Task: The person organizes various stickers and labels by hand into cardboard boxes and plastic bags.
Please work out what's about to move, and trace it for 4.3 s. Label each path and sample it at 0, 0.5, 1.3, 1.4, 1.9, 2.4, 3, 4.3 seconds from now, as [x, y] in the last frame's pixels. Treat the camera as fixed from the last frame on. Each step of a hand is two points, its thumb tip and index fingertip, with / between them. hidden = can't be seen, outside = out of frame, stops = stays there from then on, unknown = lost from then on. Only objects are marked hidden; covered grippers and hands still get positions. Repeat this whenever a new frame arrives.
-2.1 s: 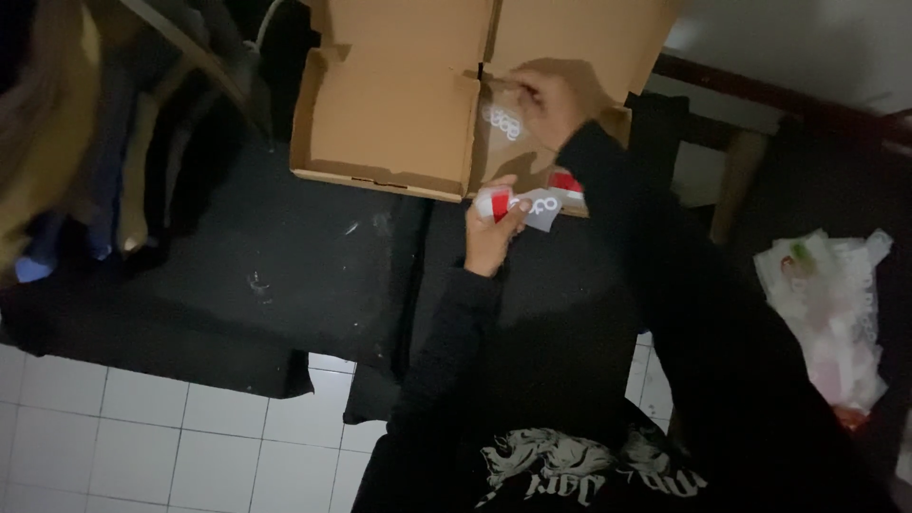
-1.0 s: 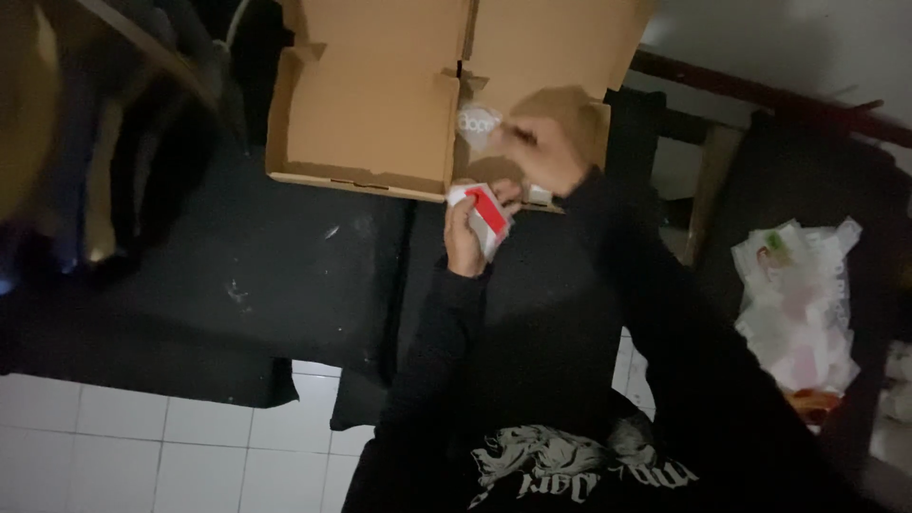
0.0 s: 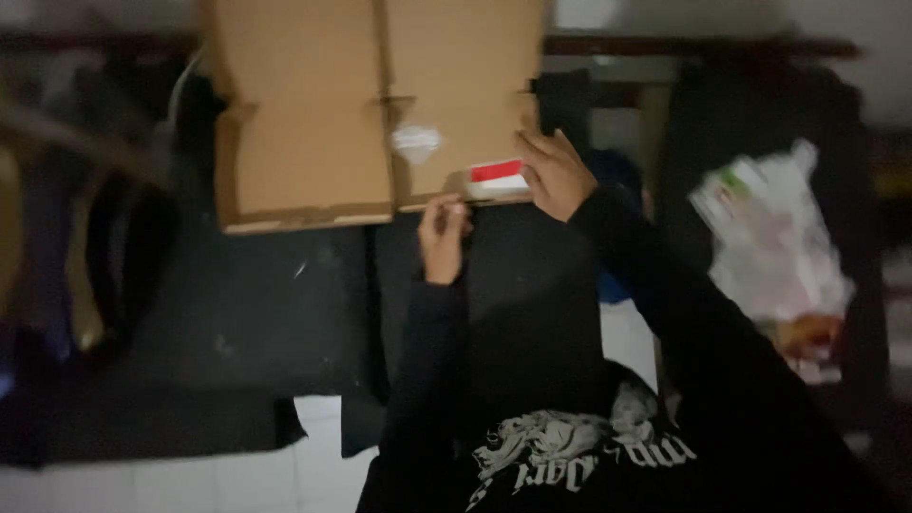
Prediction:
thin stack of DPD RI stickers: [732, 195] [725, 190] [717, 205] [737, 195] [609, 319] [296, 126] [323, 134] [357, 138]
left hand: [458, 205]/[460, 198] [454, 207]/[451, 206] [459, 203]/[456, 203] [462, 204]/[458, 204] [580, 299]/[584, 285] [282, 124]/[251, 93] [318, 139]/[288, 105] [365, 126]/[343, 103]
right hand: [523, 171]/[513, 136] [705, 206]/[724, 185] [724, 191]/[728, 185] [770, 166]/[762, 164] [587, 274]/[573, 255] [535, 304]/[525, 283] [522, 321]/[516, 309] [539, 313]/[533, 299]

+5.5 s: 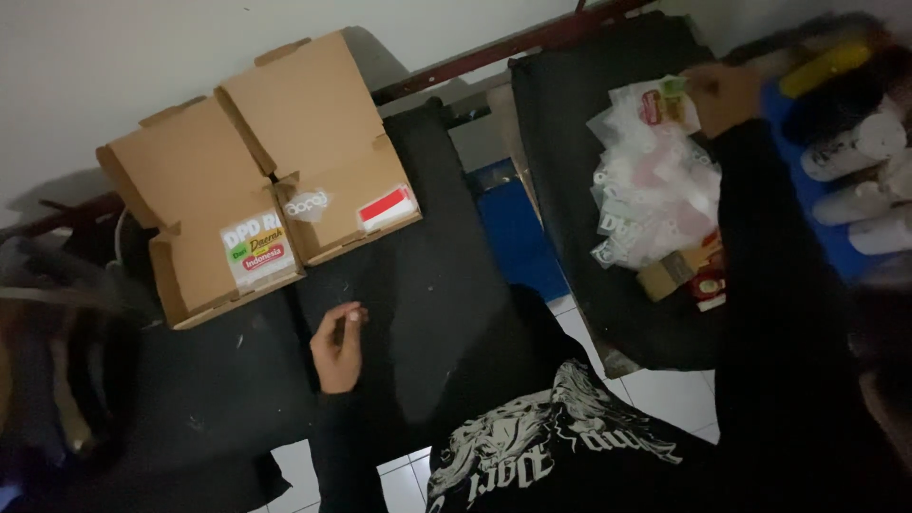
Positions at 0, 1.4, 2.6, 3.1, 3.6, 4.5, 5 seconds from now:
stack of DPD RI stickers: [658, 107] [389, 340] [371, 338] [143, 288] [198, 278] [166, 277] [182, 284]
left hand: [355, 314]/[358, 306] [377, 330]/[368, 317] [387, 347]/[382, 335] [208, 276]/[147, 280] [229, 282]/[187, 278] [202, 280]/[161, 260] [249, 273]/[209, 267]
right hand: [692, 89]/[690, 81] [435, 280]/[429, 276] [443, 315]/[434, 307] [434, 298]/[426, 276] [433, 297]/[425, 288] stops

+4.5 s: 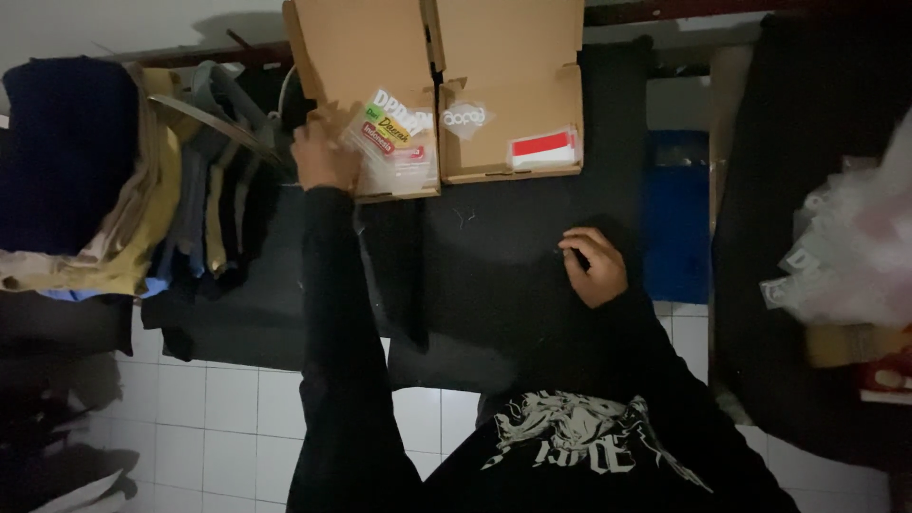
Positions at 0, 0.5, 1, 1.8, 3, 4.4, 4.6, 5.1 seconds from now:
stack of DPD RI stickers: [388, 134] [398, 146] [405, 144] [406, 208] stops
loose bunch of translucent DPD RI stickers: hidden hidden hidden hidden [762, 237] [757, 225] [764, 240] [701, 253]
left hand: [359, 151]/[332, 118] [399, 160]/[365, 141] [417, 155]/[389, 119] [441, 197]/[434, 184] [709, 317]/[709, 288] [636, 221]/[592, 194] [657, 224]/[619, 205] [657, 227]/[653, 207]
right hand: [566, 251]/[563, 242] [567, 249]/[562, 241] [568, 249]/[563, 241] [811, 291]/[812, 282] [777, 241]/[803, 232] [810, 245]/[819, 233] [805, 264]/[819, 251] [736, 270]/[761, 240]

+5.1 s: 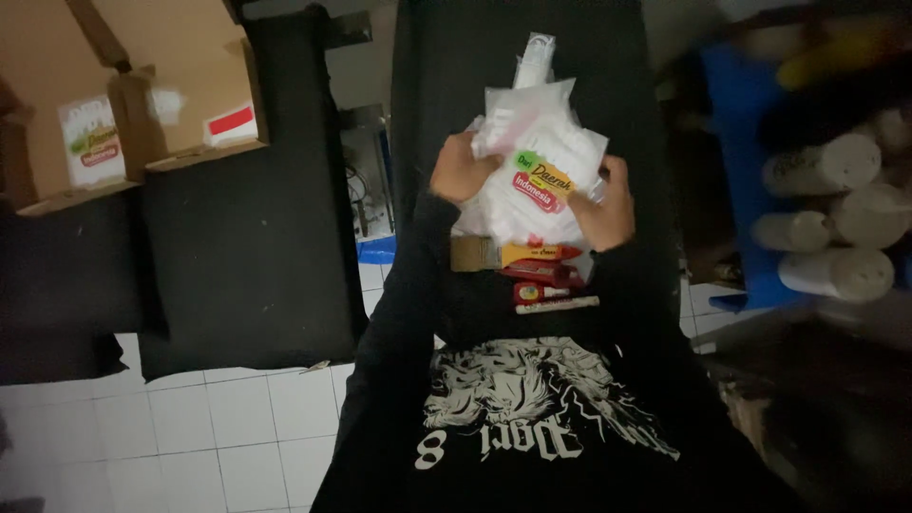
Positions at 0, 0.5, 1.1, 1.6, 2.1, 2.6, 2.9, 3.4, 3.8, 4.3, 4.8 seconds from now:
loose bunch of translucent DPD RI stickers: [543, 178] [557, 217] [553, 223] [500, 148] [464, 158] [356, 252] [320, 249] [369, 258] [372, 272] [342, 272] [366, 321]
single DPD RI sticker: hidden hidden hidden [577, 147] [589, 167] [401, 259] [309, 280] [277, 286] [241, 292] stops
left hand: [500, 155]/[496, 134] [516, 246]/[528, 225] [505, 255]/[517, 234] [487, 165]/[474, 149] [441, 171]/[443, 157] [332, 254]/[331, 240] [301, 251]/[308, 246] [332, 256]/[334, 247] [352, 265]/[348, 250] [311, 264]/[319, 257] [339, 284]/[344, 276]
right hand: [574, 193]/[594, 160] [592, 198]/[607, 159] [583, 173]/[584, 158] [584, 184]/[595, 174] [623, 144]/[620, 131] [507, 176]/[499, 164] [404, 189]/[395, 166] [411, 207]/[409, 197] [420, 224]/[418, 212] [425, 276]/[422, 241] [423, 192]/[410, 173]

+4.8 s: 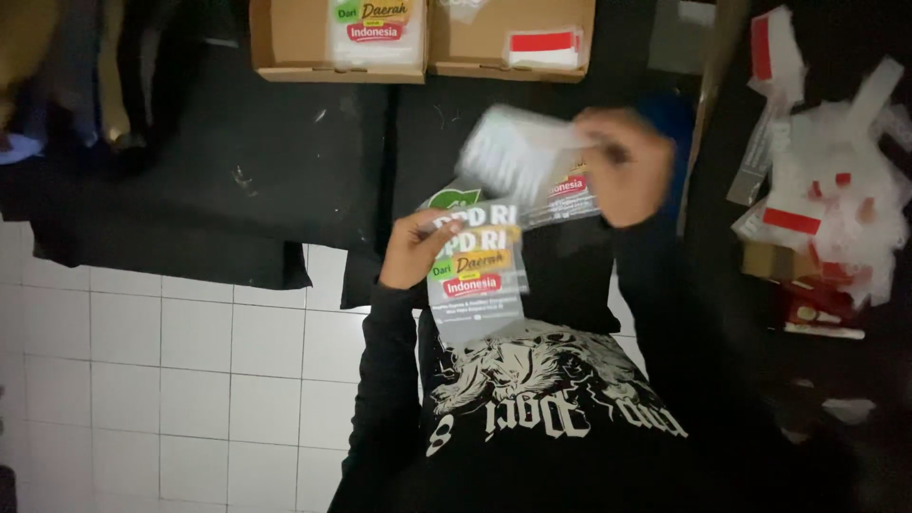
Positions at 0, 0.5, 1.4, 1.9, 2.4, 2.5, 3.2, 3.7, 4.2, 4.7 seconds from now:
loose bunch of translucent DPD RI stickers: [475, 268] [473, 214] [560, 190] [555, 180] [549, 182] [535, 181] outside [363, 6] [355, 21] [355, 21]
single DPD RI sticker: [564, 192] hidden hidden hidden hidden hidden [528, 187] [537, 175] [422, 76] [357, 23]
green drop-shaped sticker: [455, 201] [455, 201] [455, 201] [455, 201] [455, 201] [455, 201] [455, 201] [455, 201] [455, 201] [439, 222]
left hand: [457, 225]/[461, 219] [447, 198]/[450, 191] [511, 187]/[509, 171] [462, 231]/[468, 210] [470, 231]/[468, 189] [475, 221]/[471, 184] outside [346, 26]/outside [365, 44]/[372, 40] [309, 10]/outside
right hand: [586, 146]/[580, 122] [562, 227]/[570, 176] [577, 197]/[580, 176] [573, 195]/[606, 168] [567, 189]/[591, 159] [553, 190]/[577, 152] [537, 189]/[576, 125] [547, 191]/[545, 180] [477, 156]/[474, 141] [447, 249]/[436, 211]

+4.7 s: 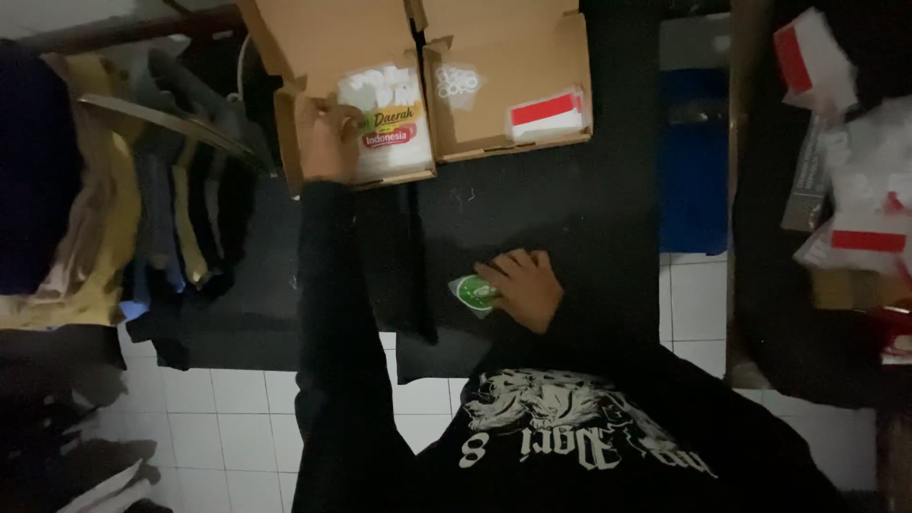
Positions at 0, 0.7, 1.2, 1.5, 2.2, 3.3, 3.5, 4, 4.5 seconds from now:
green drop-shaped sticker: [477, 291] [541, 60] [535, 63] [535, 63] [535, 63] [508, 59] [508, 51] [293, 135] [325, 147]
left hand: [348, 127]/[352, 114] [482, 280]/[477, 268] [489, 274]/[480, 264] [486, 274]/[479, 265] [478, 279]/[474, 272] [500, 65]/[490, 53] [495, 63]/[491, 48] [313, 132]/[297, 138] [480, 117]/[481, 99]
right hand: [493, 305]/[477, 272] [556, 85]/[555, 33] [681, 181]/[694, 156] outside outside [904, 94]/outside [901, 92]/outside [889, 89]/[900, 83] outside

